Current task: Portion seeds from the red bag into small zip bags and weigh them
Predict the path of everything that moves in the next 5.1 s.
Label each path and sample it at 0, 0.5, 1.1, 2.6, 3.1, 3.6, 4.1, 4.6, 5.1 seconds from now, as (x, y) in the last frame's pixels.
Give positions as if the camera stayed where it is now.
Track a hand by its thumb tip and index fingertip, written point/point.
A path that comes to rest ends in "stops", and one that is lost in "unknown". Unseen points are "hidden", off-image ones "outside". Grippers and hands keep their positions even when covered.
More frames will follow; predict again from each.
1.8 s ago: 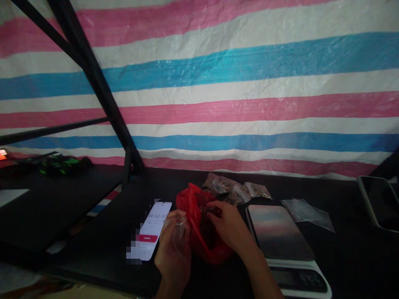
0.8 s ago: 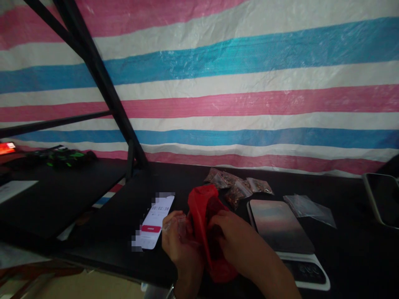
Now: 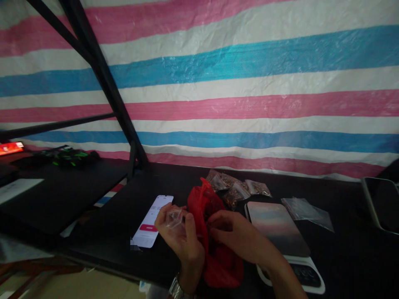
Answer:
red plastic bag of seeds: (212, 233) (212, 233) (212, 233) (212, 233) (212, 233) (215, 242) (197, 228) stops
small clear measuring cup: (214, 228) (218, 208) (203, 218) (207, 213) (207, 226) (209, 225) (212, 224) (203, 224) (207, 235)
small clear zip bag: (176, 223) (206, 230) (203, 231) (182, 250) (182, 240) (186, 238) (177, 234) (165, 239) (166, 250)
left hand: (187, 209)/(170, 206) (213, 227)/(198, 210) (212, 226)/(198, 207) (184, 244)/(181, 230) (184, 234)/(181, 225) (187, 230)/(182, 222) (178, 227)/(174, 219) (166, 231)/(163, 225) unknown
right hand: (211, 232)/(205, 225) (221, 207)/(219, 205) (211, 229)/(196, 218) (211, 214)/(204, 211) (211, 225)/(202, 222) (220, 237)/(216, 238) (213, 230)/(208, 226) (200, 225)/(195, 224) (213, 245)/(200, 238)

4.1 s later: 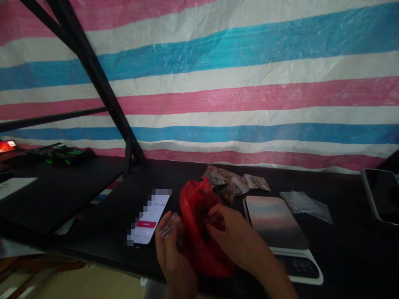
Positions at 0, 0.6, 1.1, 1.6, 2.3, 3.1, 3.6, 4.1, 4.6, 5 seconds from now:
small clear measuring cup: (209, 219) (201, 219) (205, 230) (202, 225) (211, 215) (215, 199) (219, 193) (211, 179) (205, 203) hidden
small clear zip bag: (173, 229) (161, 235) (162, 246) (164, 257) (175, 242) (193, 216) (211, 207) (197, 205) (165, 206) (173, 212)
left hand: (174, 223)/(170, 215) (161, 227)/(159, 221) unknown
right hand: (210, 225)/(205, 221) (197, 220)/(192, 220) (210, 240)/(197, 233) (198, 229)/(189, 228) (209, 219)/(203, 212) (216, 193)/(216, 190) (218, 196)/(215, 184) (213, 187)/(211, 174) (207, 201)/(201, 200) (205, 204)/(198, 204)

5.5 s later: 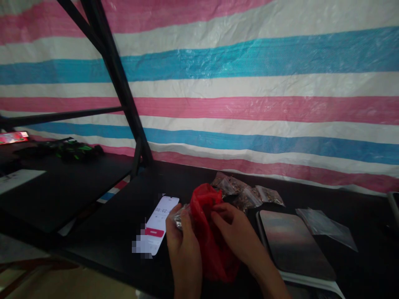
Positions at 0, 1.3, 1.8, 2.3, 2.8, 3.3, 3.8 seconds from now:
red plastic bag of seeds: (211, 231) (211, 231) (211, 231) (211, 231) (214, 217) (205, 217) (212, 220)
small clear zip bag: (180, 219) (193, 213) (227, 235) (265, 213) (231, 227) (220, 229) (228, 223)
left hand: (182, 207)/(180, 204) (196, 210)/(184, 190) (212, 212)/(231, 200) (209, 232)/(197, 218) (199, 228)/(187, 198) (192, 223)/(178, 197) (190, 210)/(179, 196)
right hand: (212, 211)/(208, 211) (221, 211)/(214, 206) (229, 220)/(223, 210) (267, 199)/(262, 203) (235, 212)/(232, 218) (229, 216)/(224, 225) (232, 210)/(228, 219)

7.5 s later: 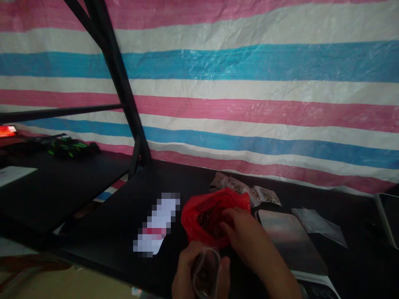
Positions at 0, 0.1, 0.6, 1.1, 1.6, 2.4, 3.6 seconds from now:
small clear measuring cup: (219, 228) (220, 228) (223, 231) (218, 216) (211, 217) (215, 207) (214, 207)
small clear zip bag: hidden (197, 262) (201, 243) (197, 237) (192, 235) (202, 229) (199, 230)
right hand: (225, 222)/(219, 219) (222, 225)/(218, 228) (223, 231)/(219, 237) (216, 220)/(216, 218) (210, 215)/(214, 219) (220, 218)/(220, 212) (216, 211)/(217, 203)

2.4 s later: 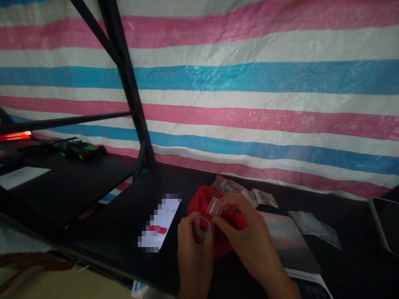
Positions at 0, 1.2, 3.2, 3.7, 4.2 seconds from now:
small clear measuring cup: (214, 207) (213, 207) (224, 229) (224, 229) hidden
small clear zip bag: (202, 229) (199, 230) (295, 248) (292, 244) (283, 237)
right hand: (218, 216)/(218, 210) (214, 209)/(216, 203) (313, 215)/(303, 217) (293, 217)/(284, 218) (294, 217)/(292, 226)

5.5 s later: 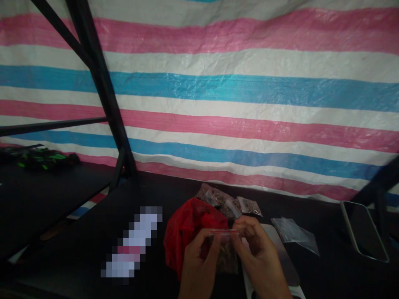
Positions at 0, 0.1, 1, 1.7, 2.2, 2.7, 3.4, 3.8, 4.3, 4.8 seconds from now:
small clear zip bag: (225, 250) (224, 250) (226, 249) (246, 208) stops
small clear zip bag: hidden hidden hidden hidden (283, 225) (227, 224) (219, 229) (224, 234) (215, 247) (212, 259)
left hand: (221, 231)/(224, 237) (219, 230)/(223, 235) (221, 233)/(223, 247) (198, 247)/(209, 231) unknown
right hand: (230, 229)/(233, 225) (229, 229)/(232, 222) (219, 233)/(223, 226) (259, 202)/(256, 200) (279, 222)/(279, 223) (234, 223)/(232, 222) (226, 244)/(219, 225) (237, 232)/(234, 228) (229, 254)/(233, 260) (218, 251)/(225, 257)

